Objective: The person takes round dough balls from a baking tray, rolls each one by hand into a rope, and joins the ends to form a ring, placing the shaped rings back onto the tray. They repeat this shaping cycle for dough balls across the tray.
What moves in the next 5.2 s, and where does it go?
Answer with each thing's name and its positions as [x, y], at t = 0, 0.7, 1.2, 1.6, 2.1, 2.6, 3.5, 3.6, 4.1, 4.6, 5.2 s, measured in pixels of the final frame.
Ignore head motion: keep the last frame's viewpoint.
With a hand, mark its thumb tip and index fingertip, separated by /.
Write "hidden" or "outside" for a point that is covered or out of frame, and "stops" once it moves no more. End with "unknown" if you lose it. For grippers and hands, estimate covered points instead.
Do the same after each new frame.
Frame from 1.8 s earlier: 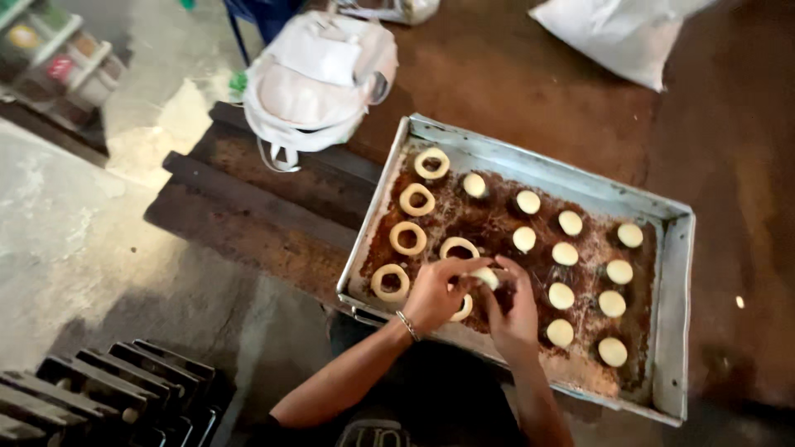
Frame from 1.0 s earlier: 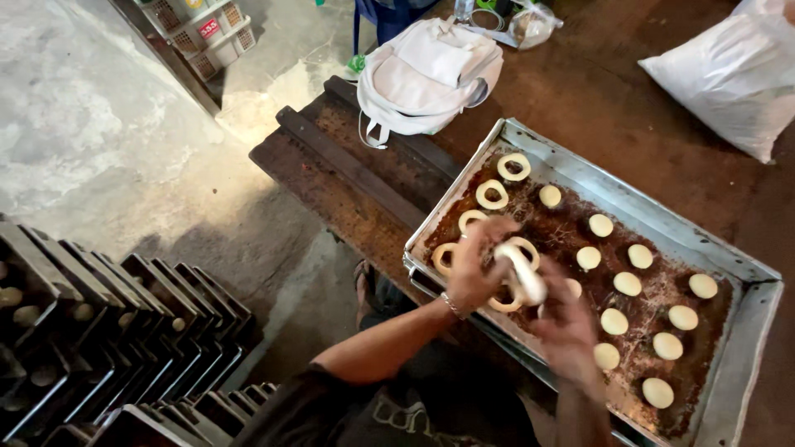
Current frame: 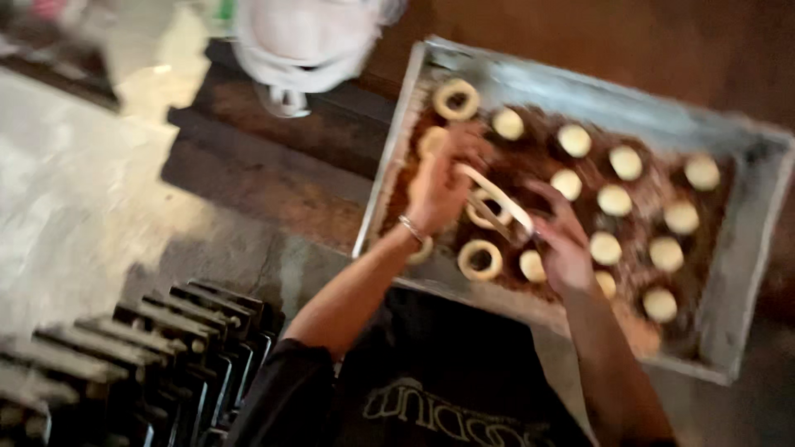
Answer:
pale dough piece: [494, 202] [505, 172] [507, 163] stops
pale dough piece: [507, 123] [507, 123] [498, 125] [514, 198] [512, 231] [495, 219] [527, 145] [553, 142] [523, 121] stops
pale dough piece: [573, 139] [573, 139] [573, 139] [573, 139] [573, 139] [573, 139] [573, 139] [573, 139] [573, 139] [565, 159] [565, 222]
left hand: [464, 186]/[491, 149] [489, 182]/[497, 163] [487, 143]/[489, 112] [506, 196]/[524, 173] [484, 205]/[483, 179] [457, 188]/[477, 150] [494, 145]/[526, 101] [500, 147]/[536, 104] [499, 135]/[516, 120] [531, 166]/[544, 140] [541, 228]/[574, 203]
right hand: [550, 218]/[541, 177] [521, 173]/[523, 159] [502, 140]/[515, 111] [516, 189]/[537, 157] [553, 228]/[552, 172] [562, 217]/[539, 169] [567, 178]/[591, 136] [586, 166]/[614, 125] [535, 146]/[534, 122] [552, 174]/[572, 154] [542, 210]/[575, 181]

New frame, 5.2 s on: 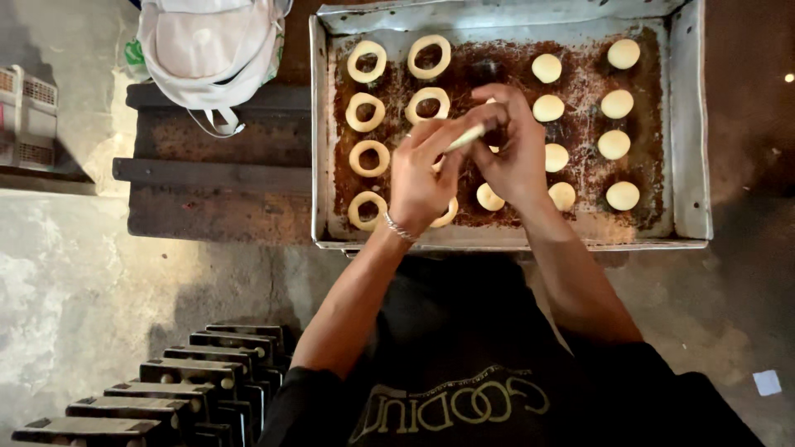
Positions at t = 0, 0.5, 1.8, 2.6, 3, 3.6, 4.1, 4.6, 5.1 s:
pale dough piece: [470, 134] [452, 130] [497, 50] stops
pale dough piece: [547, 68] [547, 68] hidden [508, 122] [491, 144] [489, 150] [523, 103] [555, 61] [560, 50]
pale dough piece: [624, 53] [624, 53] [624, 53] [624, 53] [624, 53] [624, 53] [624, 53] [624, 53] [599, 82]
left hand: [463, 153]/[477, 114] [438, 124]/[455, 96] [488, 81]/[494, 57] [501, 136]/[512, 100] [480, 154]/[498, 115] [428, 140]/[439, 106] [495, 109]/[500, 54] [543, 74]/[554, 57] [579, 89]/[592, 61]
right hand: [465, 138]/[482, 97] [508, 153]/[488, 105] [532, 76]/[536, 55] [503, 139]/[516, 113] [490, 150]/[511, 118] [561, 149]/[523, 103] [552, 117]/[568, 97] [579, 74]/[578, 50] [600, 97]/[618, 75]

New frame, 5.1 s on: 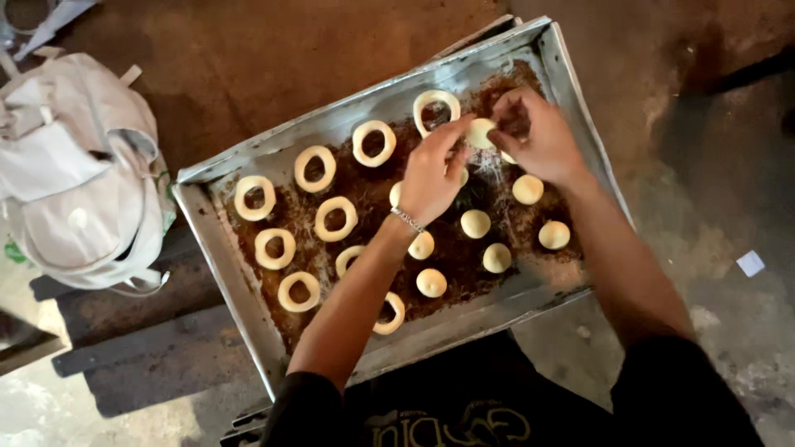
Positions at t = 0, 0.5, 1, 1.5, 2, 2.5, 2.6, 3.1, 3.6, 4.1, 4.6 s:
pale dough piece: [482, 133] [444, 217] [377, 278] [437, 275] [477, 196] [499, 100] stops
pale dough piece: [511, 155] [511, 155] [511, 155] [511, 155] [511, 155] [511, 155] [511, 155] [488, 191] [427, 262] [385, 306] [424, 258]
left hand: [467, 146]/[468, 115] [434, 221]/[440, 196] [377, 276]/[347, 255] [393, 274]/[384, 253] [426, 201]/[440, 160] [477, 119]/[487, 95] [487, 125]/[489, 100] [478, 204]/[477, 173] [429, 266]/[427, 243] [368, 268]/[345, 249] [385, 234]/[378, 204]
right hand: [492, 136]/[500, 109] [447, 220]/[450, 183] [416, 270]/[393, 234] [497, 242]/[472, 201] [547, 198]/[542, 138] [522, 113]/[512, 85] [518, 119]/[510, 89] [491, 197]/[497, 173] [429, 254]/[441, 217] [437, 346]/[400, 275] [486, 259]/[458, 202]

